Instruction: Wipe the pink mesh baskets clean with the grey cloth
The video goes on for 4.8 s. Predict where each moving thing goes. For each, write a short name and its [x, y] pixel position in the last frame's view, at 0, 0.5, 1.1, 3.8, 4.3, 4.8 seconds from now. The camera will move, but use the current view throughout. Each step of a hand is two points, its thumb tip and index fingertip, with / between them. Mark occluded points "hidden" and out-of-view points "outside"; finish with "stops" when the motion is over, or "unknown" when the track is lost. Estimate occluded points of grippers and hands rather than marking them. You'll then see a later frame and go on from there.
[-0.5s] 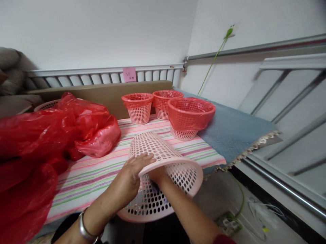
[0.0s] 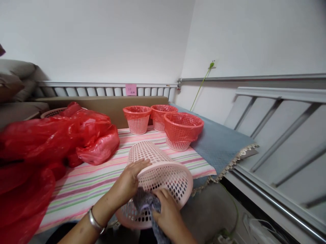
pink mesh basket: [153, 183] [141, 179] [136, 179] hidden hidden [158, 179]
grey cloth: [150, 209] [144, 184] [150, 173] hidden hidden hidden
left hand: [133, 179]/[151, 163] [110, 176]/[111, 165] [101, 188]/[97, 176] unknown
right hand: [155, 211]/[150, 193] [180, 200]/[182, 193] [163, 180]/[169, 166] unknown

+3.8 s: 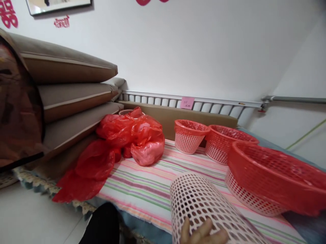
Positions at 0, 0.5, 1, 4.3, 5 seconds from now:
pink mesh basket: hidden hidden outside [214, 239] [210, 237]
grey cloth: hidden hidden hidden [188, 235] outside

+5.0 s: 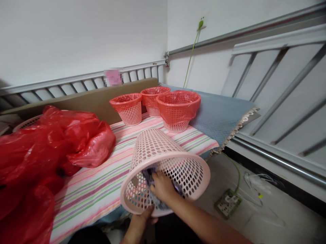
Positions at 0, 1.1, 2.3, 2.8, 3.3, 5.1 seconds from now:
pink mesh basket: [162, 171] [158, 169] [158, 171] [152, 174] hidden [155, 169]
grey cloth: [159, 184] [157, 165] [151, 180] [158, 203] hidden hidden
left hand: [154, 203]/[148, 195] [139, 196]/[134, 193] [152, 205]/[149, 196] [131, 200]/[127, 192] unknown
right hand: [154, 184]/[153, 178] [145, 152]/[143, 148] [148, 170]/[145, 164] [158, 194]/[152, 185] unknown

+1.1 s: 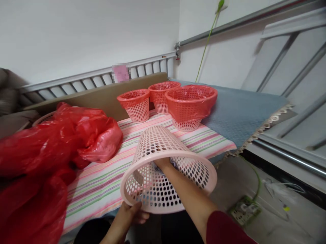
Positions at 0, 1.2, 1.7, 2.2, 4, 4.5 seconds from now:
pink mesh basket: [166, 170] [165, 172] [159, 176] hidden [162, 170] hidden
grey cloth: [164, 165] [158, 181] [165, 207] hidden hidden [162, 215]
left hand: [145, 198]/[140, 193] [159, 209]/[155, 198] [137, 202]/[133, 191] unknown
right hand: [152, 151]/[150, 147] [154, 170]/[152, 164] [165, 197]/[159, 187] unknown

